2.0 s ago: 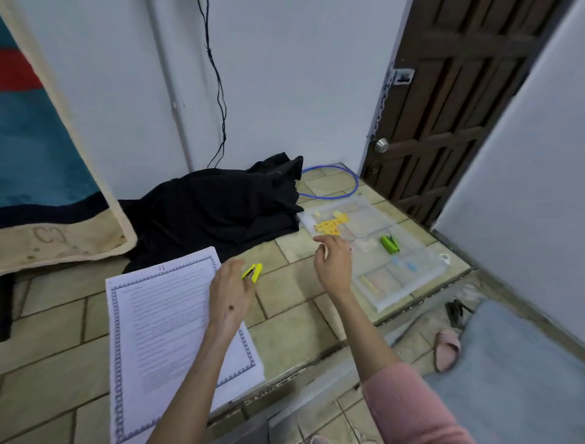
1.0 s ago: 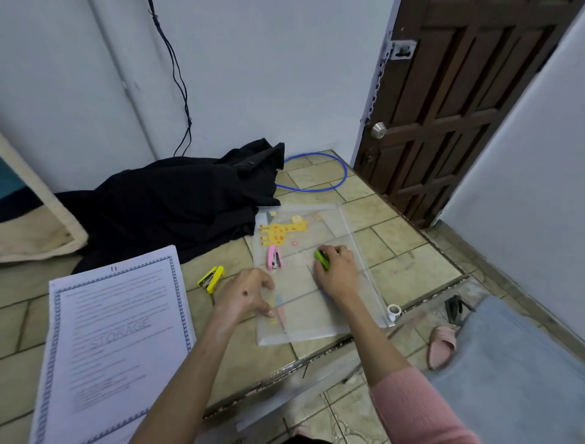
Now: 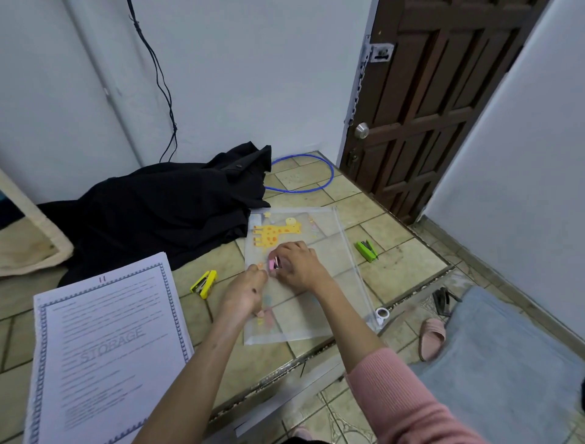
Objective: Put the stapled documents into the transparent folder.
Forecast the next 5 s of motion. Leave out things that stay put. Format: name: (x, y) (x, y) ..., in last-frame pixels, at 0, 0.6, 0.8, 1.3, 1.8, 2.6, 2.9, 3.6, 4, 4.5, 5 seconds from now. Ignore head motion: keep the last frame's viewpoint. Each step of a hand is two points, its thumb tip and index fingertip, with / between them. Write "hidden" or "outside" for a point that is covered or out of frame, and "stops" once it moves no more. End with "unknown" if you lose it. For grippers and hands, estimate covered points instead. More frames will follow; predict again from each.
pink mini stapler: (273, 264) (345, 243) (342, 237) stops
transparent giraffe zip folder: (304, 276) (302, 275) (296, 277) (288, 284) (274, 276) (284, 245) (271, 247) (16, 418) outside outside outside
left hand: (262, 312)/(263, 277) (252, 310)/(268, 276) (239, 304)/(261, 277) (232, 313)/(253, 282) (238, 304)/(245, 277) (222, 252)/(221, 254) (205, 256)/(209, 252) outside (92, 330)/(60, 337) (79, 324)/(72, 346) (27, 358)/(45, 355)
right hand: (274, 272)/(269, 258) (349, 246)/(346, 234) (349, 244)/(342, 229) (335, 270)/(340, 270) (318, 246)/(320, 243) (310, 194)/(296, 185) (312, 199)/(298, 192) (120, 355)/(111, 356) (95, 362)/(104, 356) (104, 342)/(92, 344) (165, 307)/(169, 305)

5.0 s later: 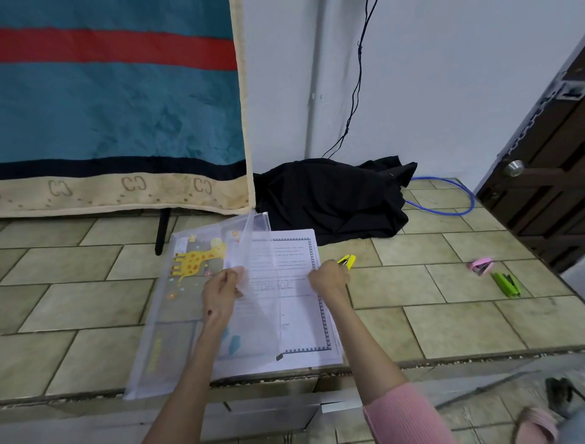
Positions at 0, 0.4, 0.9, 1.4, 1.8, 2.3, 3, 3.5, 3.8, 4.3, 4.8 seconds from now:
transparent giraffe zip folder: (208, 305) (208, 303) (210, 303) (196, 301) (197, 300) (190, 301) (181, 301) (186, 302) (194, 301) (213, 305) (244, 303)
stapled paper documents: (276, 298) (275, 294) (275, 297) (332, 250) (332, 309) (301, 286) (293, 288) (292, 295) (289, 295) (263, 296) (248, 296)
left hand: (238, 270)/(244, 272) (235, 274)/(243, 271) (247, 269)/(251, 269) (242, 263)/(246, 264) (245, 262)/(249, 270) (246, 307)/(231, 291) (234, 319)/(234, 290) (242, 306)/(239, 277) (251, 310)/(250, 280) (195, 269)/(184, 276) (193, 270)/(192, 285)
right hand: (316, 271)/(317, 272) (305, 273)/(309, 275) (293, 286)/(299, 285) (359, 241)/(359, 232) (353, 282)/(349, 279) (324, 278)/(324, 280) (319, 281)/(320, 284) (319, 283)/(319, 285) (316, 285)/(314, 282) (305, 271)/(289, 282) (309, 257)/(270, 275)

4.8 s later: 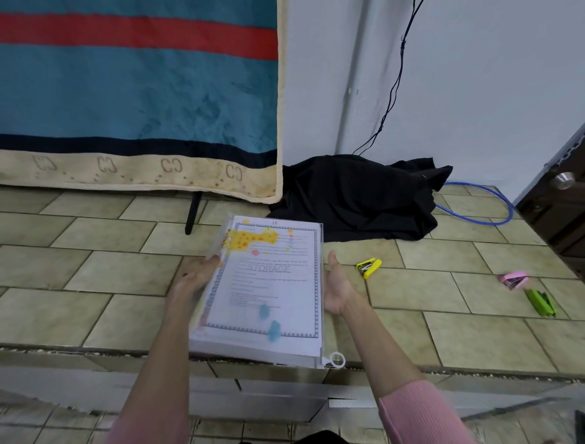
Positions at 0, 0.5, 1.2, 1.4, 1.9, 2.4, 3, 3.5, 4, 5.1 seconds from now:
transparent giraffe zip folder: (263, 288) (266, 280) (288, 293) (299, 279) (296, 245) (298, 240) (304, 240) (318, 243) (319, 244) (298, 286)
stapled paper documents: (267, 282) (264, 273) (286, 288) (297, 275) (292, 247) (295, 243) (300, 240) (314, 245) (315, 246) (297, 284)
left hand: (218, 251)/(216, 265) (235, 266)/(232, 265) (299, 213)/(293, 195) (315, 176)/(317, 176) (289, 161)/(272, 192) (355, 172)/(347, 180) (399, 182)/(389, 179) (289, 173)/(283, 172) (244, 167)/(243, 172) (267, 251)/(246, 240)
right hand: (331, 250)/(290, 263) (315, 251)/(318, 257) (323, 257)/(324, 255) (322, 222)/(323, 221) (402, 178)/(418, 162) (409, 195)/(406, 194) (406, 189)/(401, 186) (432, 193)/(425, 193) (432, 194)/(425, 198) (350, 287)/(356, 283)

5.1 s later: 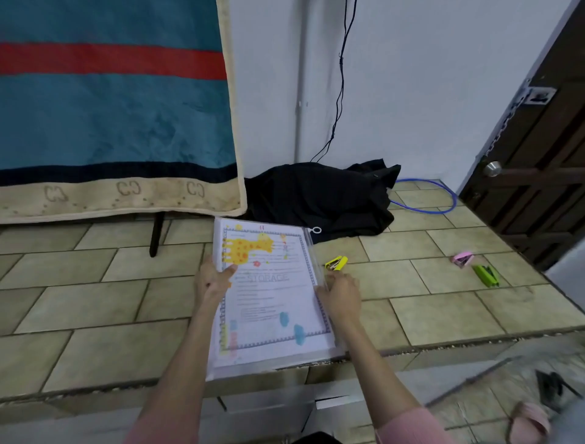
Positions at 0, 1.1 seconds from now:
left hand: (237, 263)/(216, 255) (276, 275)/(261, 255)
right hand: (321, 286)/(327, 282) (299, 289)/(308, 272)

